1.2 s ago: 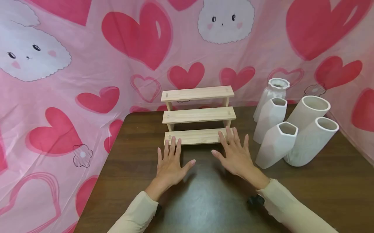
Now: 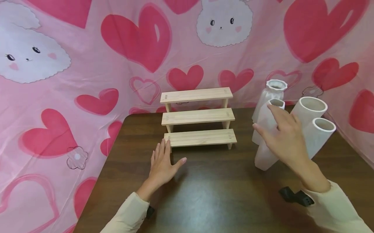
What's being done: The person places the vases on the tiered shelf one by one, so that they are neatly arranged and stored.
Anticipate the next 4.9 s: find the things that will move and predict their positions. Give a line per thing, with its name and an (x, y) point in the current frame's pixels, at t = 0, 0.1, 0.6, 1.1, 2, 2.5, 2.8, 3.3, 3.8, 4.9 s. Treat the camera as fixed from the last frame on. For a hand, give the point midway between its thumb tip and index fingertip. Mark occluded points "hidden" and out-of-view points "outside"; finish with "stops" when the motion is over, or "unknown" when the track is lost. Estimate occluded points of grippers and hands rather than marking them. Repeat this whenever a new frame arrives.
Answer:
white faceted vase: (268, 153) (268, 153) (268, 153) (268, 153) (275, 146) (268, 145) (261, 141) (236, 134) (208, 125) (187, 119)
right hand: (263, 116) (268, 117) (278, 122) (280, 129) (280, 133) (276, 131) (268, 126) (238, 119) (205, 111) (179, 105)

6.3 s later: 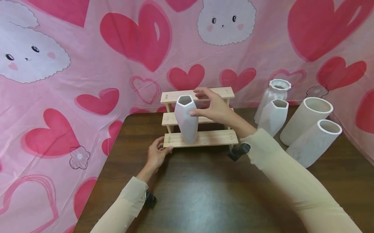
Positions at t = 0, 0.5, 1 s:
right hand: (191, 102) (218, 102) (243, 103)

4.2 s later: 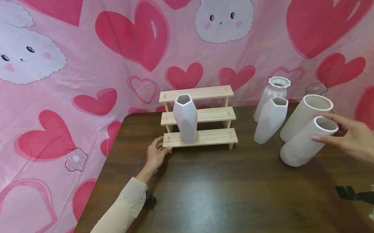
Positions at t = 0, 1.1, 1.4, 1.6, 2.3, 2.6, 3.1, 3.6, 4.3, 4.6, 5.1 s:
white tapered round vase: (308, 142) (277, 132) (265, 124) (257, 120) (225, 117) (221, 117) (219, 117) stops
right hand: (318, 126) (286, 114) (272, 106) (263, 101) (226, 98) (219, 100) (216, 101) (215, 101) (231, 95) (245, 91) (276, 87)

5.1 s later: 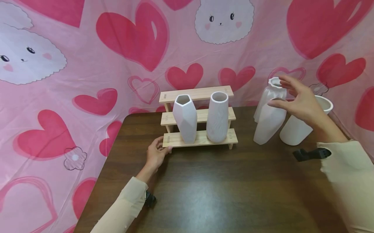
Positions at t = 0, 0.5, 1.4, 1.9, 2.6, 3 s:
white faceted vase: (270, 122) (270, 122) (270, 120) (269, 119) (270, 102) (264, 84)
right hand: (275, 88) (275, 102) (275, 106) (275, 105) (283, 83) (277, 66)

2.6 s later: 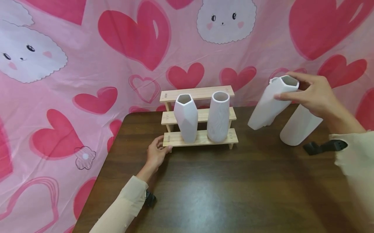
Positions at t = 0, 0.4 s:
white faceted vase: (272, 102) (267, 85)
right hand: (285, 83) (279, 66)

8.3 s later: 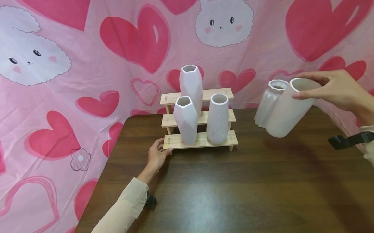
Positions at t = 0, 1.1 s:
wide white cylindrical vase: (292, 107) (247, 90)
right hand: (302, 83) (249, 64)

